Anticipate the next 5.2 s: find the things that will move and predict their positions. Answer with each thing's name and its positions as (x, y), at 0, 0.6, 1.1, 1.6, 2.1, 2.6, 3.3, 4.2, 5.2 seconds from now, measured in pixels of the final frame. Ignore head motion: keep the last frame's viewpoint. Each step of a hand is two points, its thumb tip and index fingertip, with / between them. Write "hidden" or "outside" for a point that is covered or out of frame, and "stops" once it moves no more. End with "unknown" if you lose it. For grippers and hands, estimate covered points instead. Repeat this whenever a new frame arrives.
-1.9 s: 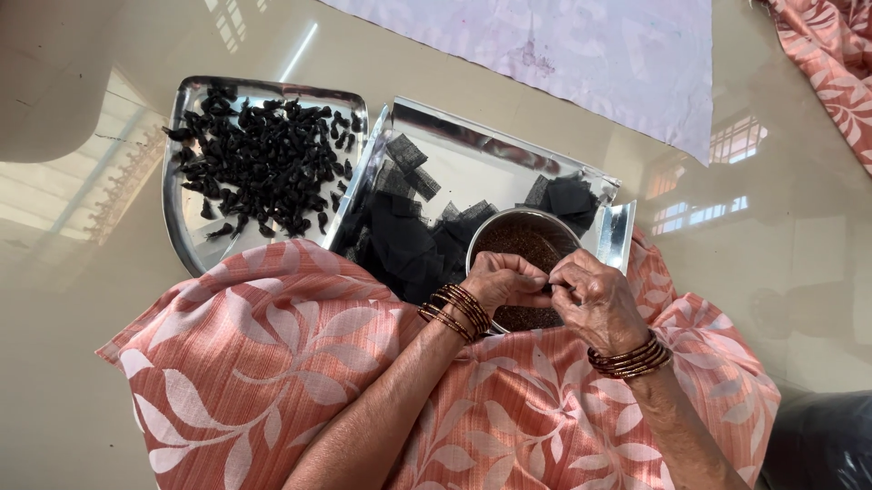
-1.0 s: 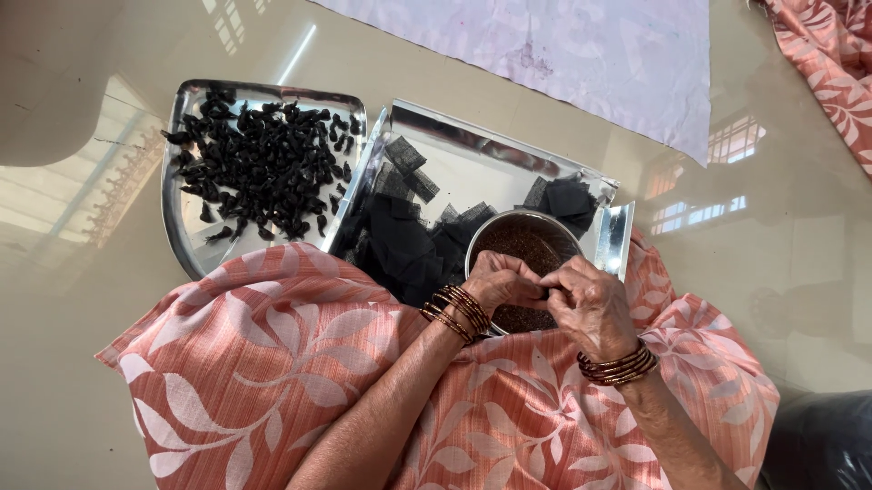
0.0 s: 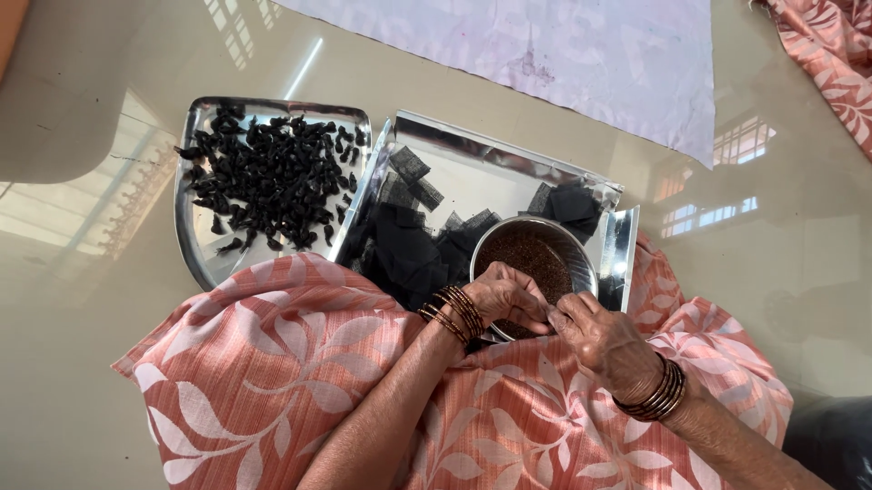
small black mesh seed pouch: (548, 317) (558, 328) (554, 324) (546, 325) (541, 331) (545, 329) (546, 342) (537, 332) (532, 330)
left hand: (540, 310)/(541, 306) (554, 332)/(554, 318) (552, 331)/(555, 322) (536, 319)/(536, 318) (538, 332)/(536, 327) (538, 324)/(539, 323) (544, 342)/(548, 334) (529, 326)/(530, 320) (529, 324)/(528, 321)
right hand: (576, 342)/(555, 308) (562, 329)/(558, 336) (562, 324)/(567, 325) (551, 336)/(549, 305) (548, 333)/(545, 343) (552, 327)/(555, 334) (553, 339)/(553, 351) (553, 332)/(558, 352) (536, 328)/(538, 335)

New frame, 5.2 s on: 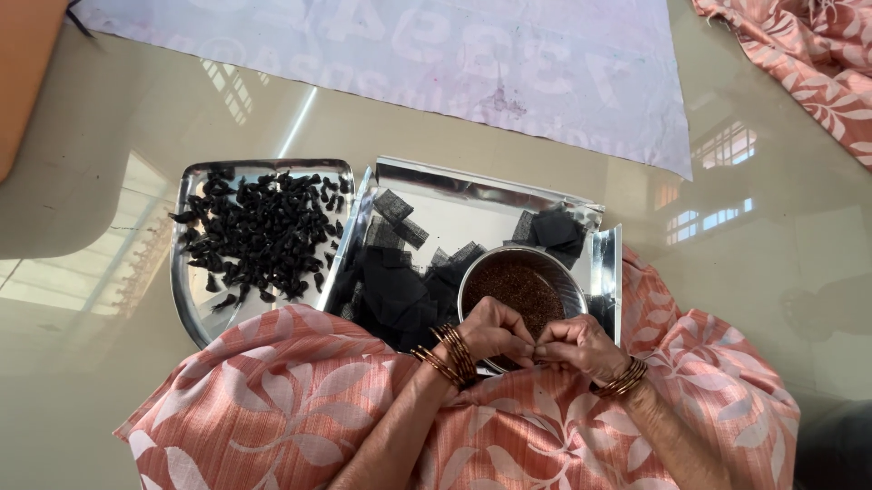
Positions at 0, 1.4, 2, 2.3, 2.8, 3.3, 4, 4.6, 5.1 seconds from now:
left hand: (530, 348)/(529, 345) (529, 359)/(531, 358) (544, 372)/(549, 357) (536, 348)/(537, 357) (539, 369)/(540, 363) (323, 171)/(323, 187) (340, 242)/(345, 243) (380, 263)/(378, 259) (427, 251)/(417, 242)
right hand: (539, 351)/(541, 358) (549, 384)/(541, 347) (555, 350)/(552, 361) (550, 350)/(548, 331) (553, 359)/(552, 352) (461, 275)/(464, 275) (414, 280)/(418, 268) (424, 278)/(423, 270) (443, 264)/(439, 251)

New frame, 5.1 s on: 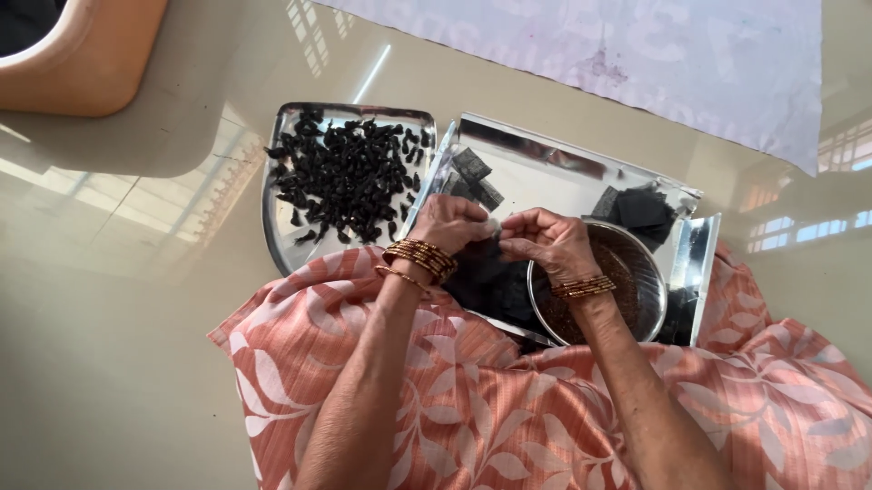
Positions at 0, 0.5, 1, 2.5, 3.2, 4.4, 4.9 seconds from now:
black mesh fabric square: (493, 234) (526, 215) (568, 257) (569, 274) (588, 288) (565, 287) (576, 294)
left hand: (493, 225)/(483, 214) (503, 207)/(502, 203) (557, 243)/(562, 237) (562, 264)/(569, 261) (576, 285)/(592, 279) (562, 287)/(575, 286) (566, 290)/(577, 288)
right hand: (508, 240)/(505, 226) (550, 233)/(532, 240) (589, 248)/(589, 251) (616, 284)/(614, 287) (654, 264)/(653, 260) (586, 300)/(582, 288) (613, 271)/(619, 275)

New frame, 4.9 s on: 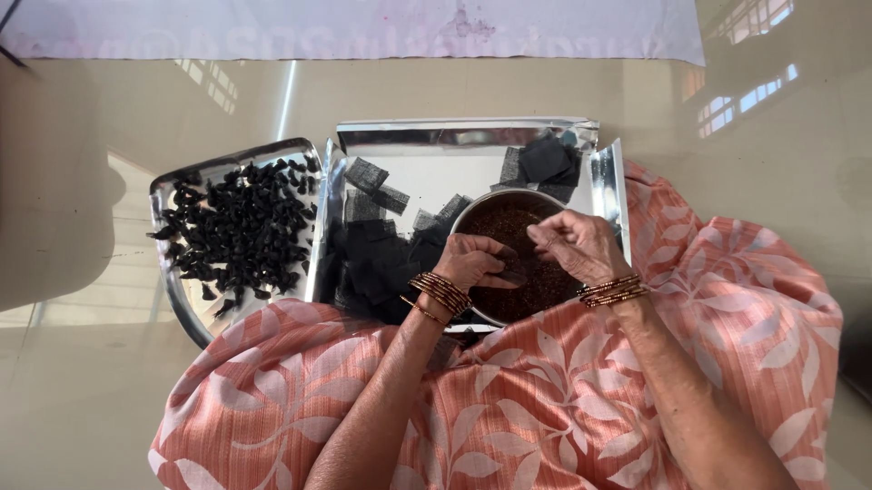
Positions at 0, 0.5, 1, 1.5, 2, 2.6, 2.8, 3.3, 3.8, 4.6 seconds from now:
black mesh fabric square: (511, 263) (516, 259) (509, 252) (505, 254) (500, 246) (499, 252) (500, 260) (510, 253) (511, 255) (522, 260)
left hand: (500, 262)/(511, 256) (501, 257)/(509, 252) (491, 255)/(499, 247) (487, 252)/(493, 245) (483, 246)/(477, 251) (482, 247)/(485, 248) (491, 251)/(492, 254) (496, 249)/(496, 252) (498, 256)/(501, 257) (498, 259)/(505, 248)
right hand: (534, 230)/(543, 231) (529, 248)/(528, 248) (529, 242)/(529, 239) (523, 245)/(522, 245) (520, 291)/(526, 291) (540, 245)/(546, 262) (512, 247)/(515, 251) (524, 256)/(522, 258) (521, 261)/(522, 264) (525, 272)/(524, 256)

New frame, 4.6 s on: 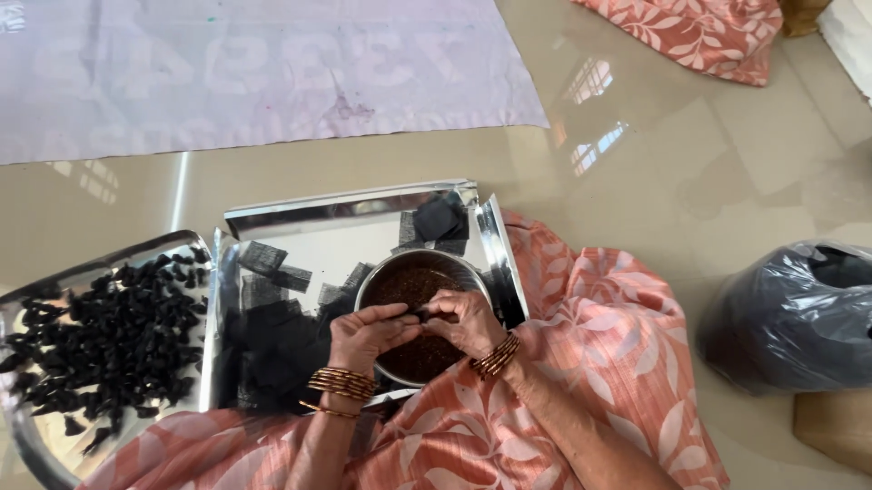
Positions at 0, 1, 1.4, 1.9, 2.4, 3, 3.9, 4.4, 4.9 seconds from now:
black mesh fabric square: (420, 314) (408, 327) (411, 324) (409, 332) (415, 324) (429, 331) (435, 347) (441, 345) (432, 333)
left hand: (396, 319)/(401, 306) (401, 327)/(400, 322) (405, 326)/(400, 324) (400, 317)/(402, 324) (406, 325)/(409, 320) (421, 343)/(415, 334) (426, 351)/(430, 341) (431, 345)/(433, 337) (427, 330)/(428, 327)
right hand: (424, 326)/(421, 310) (418, 321)/(408, 319) (419, 322)/(414, 316) (414, 336)/(415, 331) (422, 329)/(413, 316) (442, 322)/(454, 331) (457, 347)/(436, 338) (446, 339)/(456, 335) (440, 336)/(440, 317)

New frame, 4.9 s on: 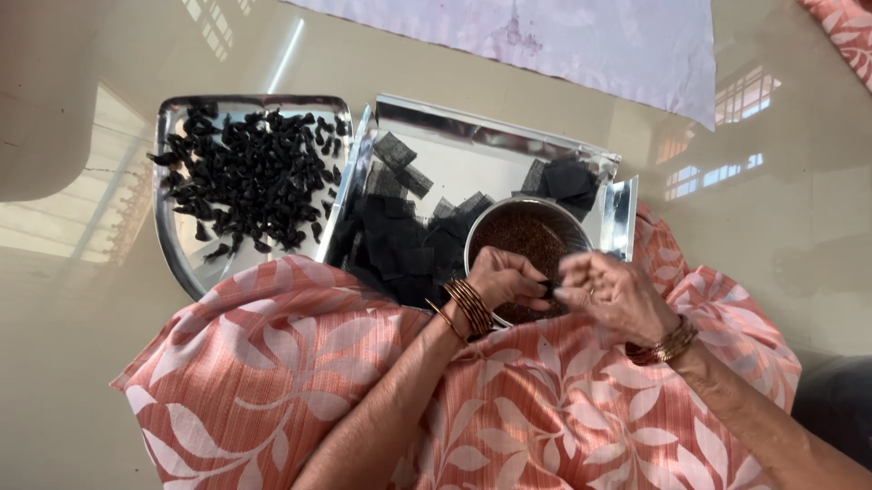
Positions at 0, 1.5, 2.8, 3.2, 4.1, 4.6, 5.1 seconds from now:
black mesh fabric square: (549, 289) (562, 293) (555, 291) (558, 307) (544, 316) (549, 305) (544, 309)
left hand: (540, 285)/(543, 282) (554, 298)/(560, 293) (545, 290)/(550, 291) (552, 307)/(557, 303) (541, 318)/(547, 312) (535, 304)/(539, 309) (539, 314)/(543, 309)
right hand: (564, 293)/(563, 277) (565, 289)/(570, 298) (566, 306)/(554, 258) (567, 304)/(565, 293) (561, 332)/(554, 312) (549, 307)/(554, 313) (563, 323)/(552, 301)

